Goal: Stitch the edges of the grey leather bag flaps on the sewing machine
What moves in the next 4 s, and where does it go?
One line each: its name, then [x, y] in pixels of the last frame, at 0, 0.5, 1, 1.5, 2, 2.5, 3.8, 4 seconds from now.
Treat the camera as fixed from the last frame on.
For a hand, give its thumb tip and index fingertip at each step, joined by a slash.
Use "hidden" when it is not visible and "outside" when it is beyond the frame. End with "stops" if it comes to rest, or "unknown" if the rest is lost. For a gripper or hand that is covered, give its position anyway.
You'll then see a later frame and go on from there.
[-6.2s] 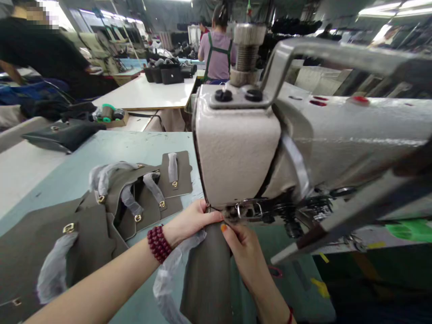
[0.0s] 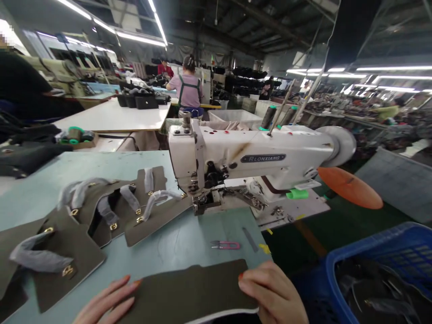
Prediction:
grey leather flap with wrapped handle: [189, 293] [162, 295] [148, 253] [168, 199] [171, 195] [175, 200] [166, 193] [164, 197]
right hand: [250, 294]/[237, 285] [238, 301]/[223, 285] [180, 266]/[174, 265] [191, 210]/[188, 229] [193, 207]/[187, 221] [192, 207]/[188, 220] [188, 204]/[177, 221] [188, 204]/[180, 221]

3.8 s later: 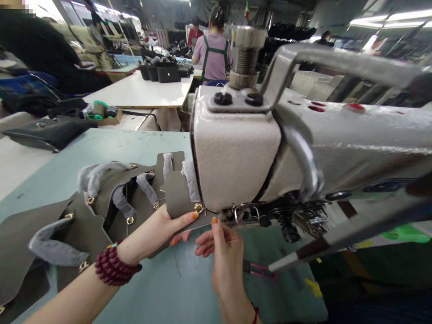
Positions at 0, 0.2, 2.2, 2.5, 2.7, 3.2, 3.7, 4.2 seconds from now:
grey leather flap with wrapped handle: [186, 193] [184, 200] [183, 243] [183, 243] [183, 243] [189, 240] [169, 244] [172, 236]
pink thread snips: [258, 269] [258, 269] [210, 231] [213, 235] [232, 247] [269, 270] stops
right hand: [215, 218]/[199, 241] [215, 219]/[203, 242] [211, 233]/[211, 230] [220, 241]/[218, 245] unknown

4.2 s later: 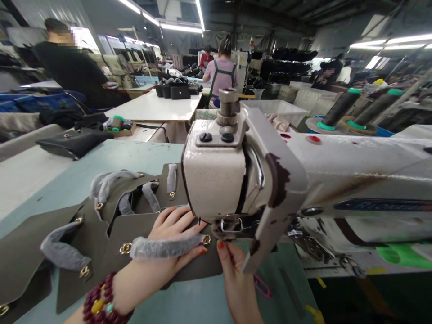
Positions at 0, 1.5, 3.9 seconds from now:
grey leather flap with wrapped handle: [169, 245] [168, 242] [174, 233]
right hand: [221, 241]/[217, 267] [219, 252]/[207, 271] [218, 233]/[213, 251]

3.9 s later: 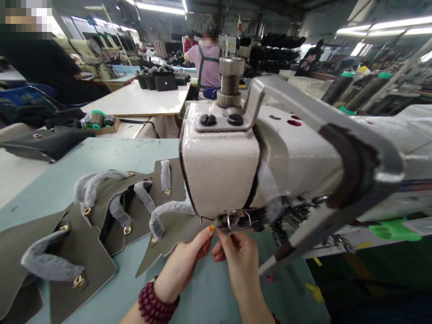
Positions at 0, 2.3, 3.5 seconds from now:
grey leather flap with wrapped handle: [174, 232] [184, 291] [210, 290]
right hand: [220, 227]/[216, 246] [212, 234]/[214, 255] [228, 278]/[222, 300]

